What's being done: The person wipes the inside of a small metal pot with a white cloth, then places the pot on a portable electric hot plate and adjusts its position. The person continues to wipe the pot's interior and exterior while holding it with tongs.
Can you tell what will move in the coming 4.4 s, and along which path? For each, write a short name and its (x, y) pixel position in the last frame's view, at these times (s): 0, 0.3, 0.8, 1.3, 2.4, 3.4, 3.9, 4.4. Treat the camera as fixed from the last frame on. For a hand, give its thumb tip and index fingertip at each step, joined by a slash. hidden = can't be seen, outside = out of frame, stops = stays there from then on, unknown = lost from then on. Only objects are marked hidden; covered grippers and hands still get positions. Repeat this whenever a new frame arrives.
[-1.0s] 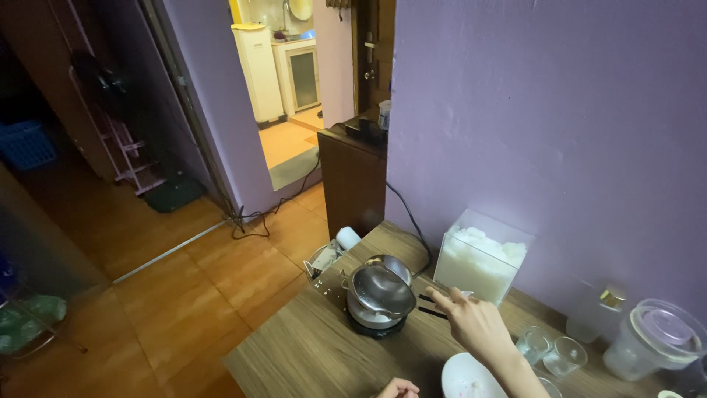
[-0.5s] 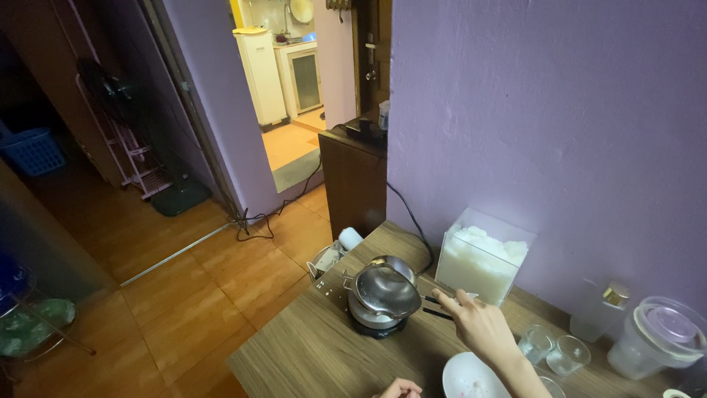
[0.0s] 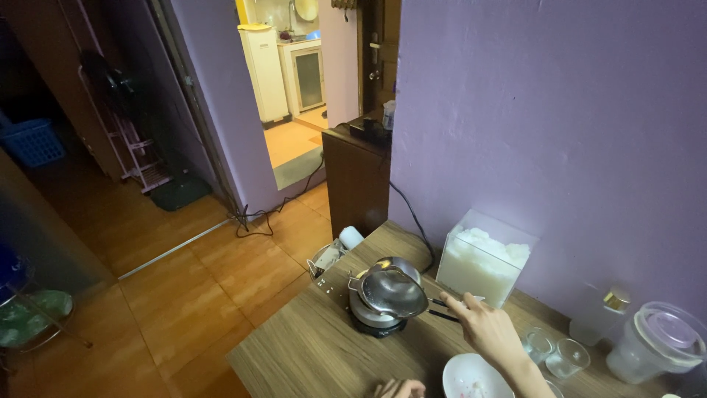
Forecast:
left hand: (426, 397)/(424, 391) (411, 379)/(413, 387) stops
right hand: (472, 317)/(446, 294) (476, 317)/(446, 293) (469, 308)/(434, 283) (464, 304)/(427, 280) (458, 312)/(435, 289) (439, 314)/(446, 319) (435, 318)/(446, 326) (433, 320)/(448, 328)

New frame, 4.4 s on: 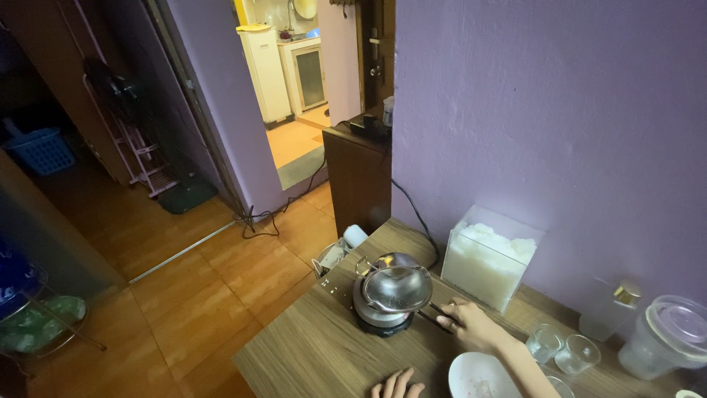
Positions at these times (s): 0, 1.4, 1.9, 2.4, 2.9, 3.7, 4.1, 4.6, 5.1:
small metal pot with black handle: (398, 289) (394, 289) (392, 290) (392, 289) (389, 289) (387, 288) (383, 285) (378, 287) (375, 287)
right hand: (437, 317)/(452, 325) (426, 328)/(446, 323) (431, 326)/(448, 321) (445, 326)/(455, 319) (432, 329)/(445, 321) (449, 327)/(452, 311) (453, 320)/(438, 298) (441, 312)/(413, 281) (438, 309)/(410, 280)

